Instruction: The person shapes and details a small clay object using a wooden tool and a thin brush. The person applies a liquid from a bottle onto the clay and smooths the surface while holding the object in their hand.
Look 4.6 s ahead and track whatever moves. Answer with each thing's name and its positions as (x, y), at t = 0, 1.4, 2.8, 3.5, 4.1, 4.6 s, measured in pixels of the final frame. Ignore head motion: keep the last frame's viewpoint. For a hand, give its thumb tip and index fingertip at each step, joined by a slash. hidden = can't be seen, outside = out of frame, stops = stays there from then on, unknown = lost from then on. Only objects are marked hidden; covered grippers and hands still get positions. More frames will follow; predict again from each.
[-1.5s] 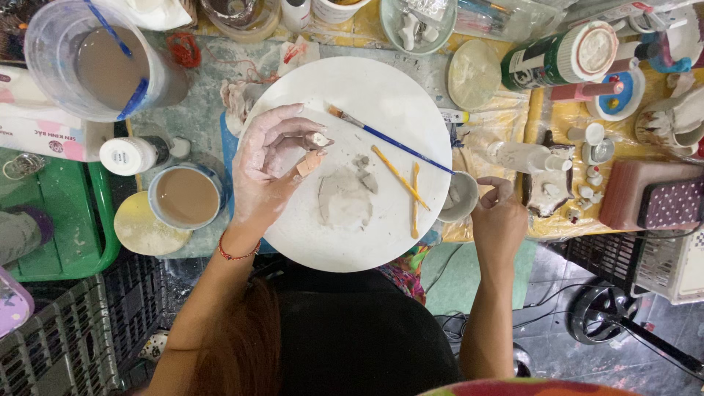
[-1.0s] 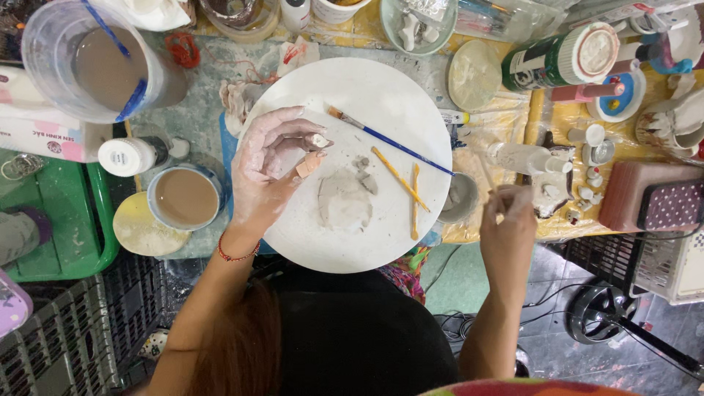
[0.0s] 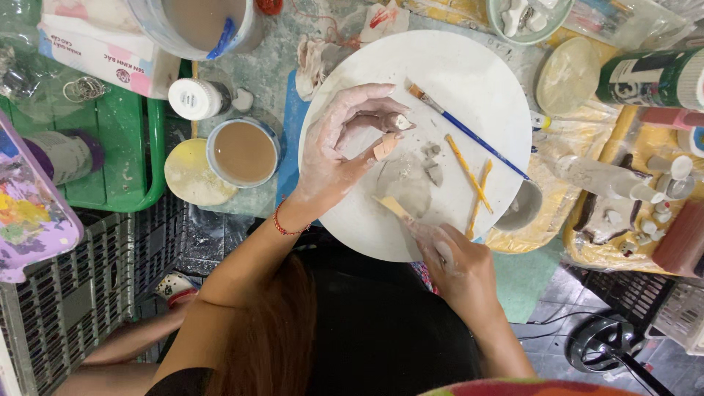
flat wooden sculpting knife: (403, 215) (425, 177) (426, 192) (417, 207) stops
right hand: (420, 241)/(416, 228) (437, 203)/(437, 184) (436, 214)/(440, 200) (429, 230)/(435, 218) (439, 226)/(441, 208) (439, 231)/(440, 217)

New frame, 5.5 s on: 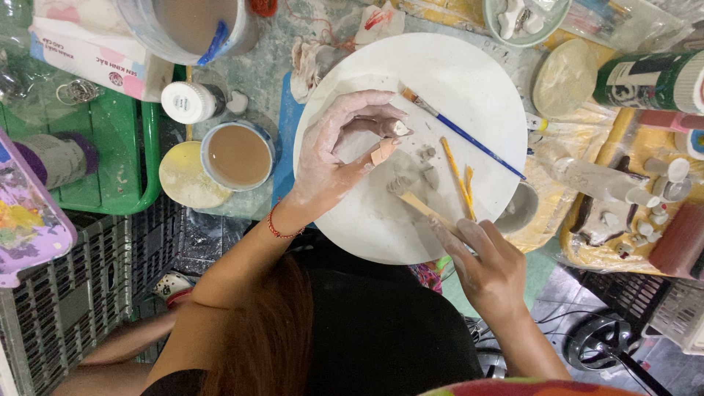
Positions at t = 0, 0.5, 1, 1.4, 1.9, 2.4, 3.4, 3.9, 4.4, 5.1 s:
flat wooden sculpting knife: (429, 213) (420, 177) (411, 184) (414, 182) (411, 188) (414, 181) (418, 186) (417, 191) (430, 188) (410, 187)
small lump of wet gray clay: (398, 185) (398, 155) hidden hidden hidden hidden (398, 166) (398, 170) (399, 163) hidden
right hand: (452, 249)/(437, 223) (442, 214)/(430, 190) (427, 208)/(430, 191) (432, 206)/(436, 193) (427, 214)/(428, 200) (431, 203)/(434, 191) (428, 207)/(436, 200) (425, 209)/(430, 201) (442, 213)/(448, 205) (422, 220)/(419, 205)

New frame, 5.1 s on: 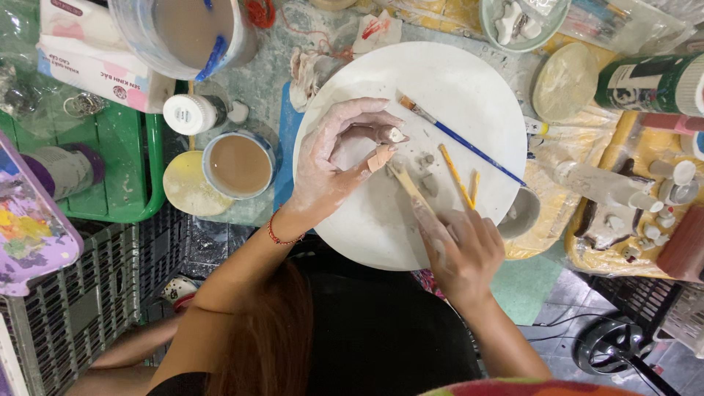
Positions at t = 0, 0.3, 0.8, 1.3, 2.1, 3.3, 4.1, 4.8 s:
flat wooden sculpting knife: (411, 190) (413, 194) (412, 201) (417, 198) (417, 194) (414, 196) (417, 202) (420, 206)
right hand: (424, 223)/(421, 208) (425, 225)/(421, 209) (435, 235)/(420, 215) (433, 227)/(424, 207) (438, 222)/(434, 208) (428, 215)/(431, 206) (431, 223)/(437, 211) (431, 229)/(439, 214)

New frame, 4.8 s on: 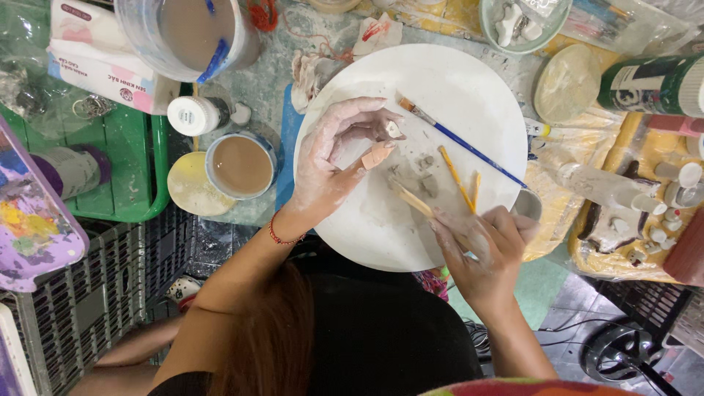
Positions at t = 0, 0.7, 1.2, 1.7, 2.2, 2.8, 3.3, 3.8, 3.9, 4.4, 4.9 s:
small brown clay figurine: (388, 130) (389, 132) (388, 131) (386, 129) (387, 129) (388, 126) (374, 139) (373, 133) stops
flat wooden sculpting knife: (421, 207) (417, 203) (414, 205) (432, 186) (418, 197) (423, 199) (455, 224) (458, 228) (459, 228) (469, 218) (469, 227)
small lump of wet gray clay: (395, 184) (394, 178) (391, 180) (415, 159) (399, 173) (403, 171) (434, 191) (445, 205) (445, 204) (461, 199) (462, 206)
left hand: (390, 153)/(378, 108) (387, 156)/(381, 108) (387, 153)/(380, 107) (387, 152)/(379, 105) (386, 155)/(380, 105) (389, 152)/(379, 101) (368, 164)/(379, 116) (410, 241)/(437, 217) (412, 244)/(443, 221) (415, 245)/(464, 215) (393, 222)/(447, 229)
right hand: (433, 229)/(440, 215) (439, 239)/(427, 218) (440, 240)/(425, 220) (441, 218)/(439, 204) (433, 230)/(428, 213) (436, 228)/(433, 219) (456, 239)/(479, 237) (458, 246)/(476, 245) (467, 243)/(469, 242) (476, 235)/(471, 238) (476, 236)/(474, 243)

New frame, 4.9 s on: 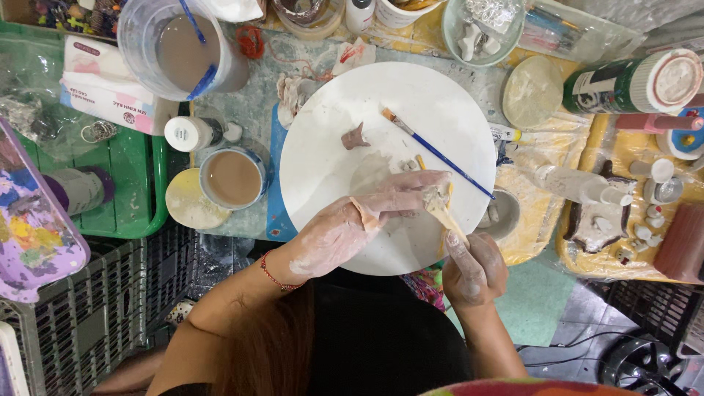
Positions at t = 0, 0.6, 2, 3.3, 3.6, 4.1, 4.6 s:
small lump of wet gray clay: (437, 200) (429, 194) (424, 191) (434, 196) (427, 190) (430, 199) (435, 203)
left hand: (365, 210)/(418, 217) (353, 196)/(417, 209) (368, 192)/(422, 179) (375, 203)/(424, 169) (368, 196)/(420, 172) (369, 190)/(426, 173) (370, 188)/(433, 187)
right hand: (459, 234)/(455, 238) (463, 245)/(454, 248) (476, 237)/(488, 234) (464, 246)/(471, 239) (464, 247)/(474, 242) (461, 245)/(469, 237) (461, 240)/(471, 235)

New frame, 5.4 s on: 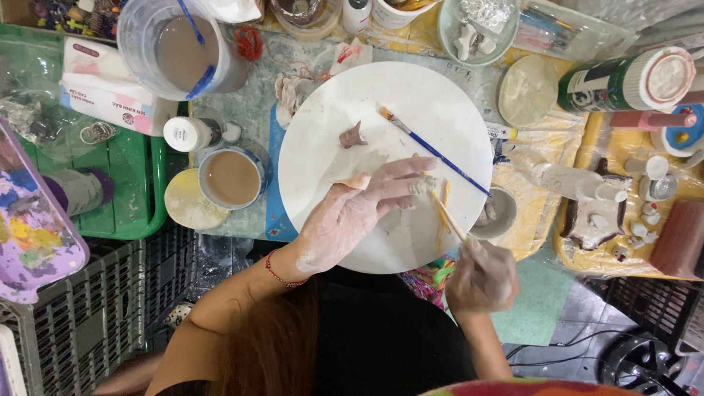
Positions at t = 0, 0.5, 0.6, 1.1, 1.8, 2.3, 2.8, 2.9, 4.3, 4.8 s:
flat wooden sculpting knife: (451, 221) (458, 213) (470, 219) (458, 143) (459, 152) stops
thin yellow sculpting stick: (434, 195) (434, 195) (434, 195) (434, 195) (446, 219) (422, 223) (432, 220) (432, 224) (430, 212) (420, 214)
small lump of wet gray clay: (424, 185) (424, 191) (419, 189) (351, 187) (378, 200) (400, 212) (414, 201) (415, 198) (410, 197) (415, 192)
left hand: (358, 174)/(428, 174) (357, 177)/(431, 183) (357, 176)/(424, 170) (324, 186)/(354, 193) (356, 230)/(389, 198) (347, 236)/(409, 212) (341, 207)/(413, 201) (346, 207)/(412, 204) (338, 183)/(408, 184) (347, 191)/(421, 191)
right hand: (469, 242)/(478, 244) (462, 241)/(467, 243) (473, 240)/(479, 245) (474, 192)/(470, 170) (472, 232)/(481, 223) (448, 238)/(457, 234) (456, 241)/(464, 234) (455, 246)/(462, 236) (453, 220)/(463, 227) (435, 220)/(447, 227)

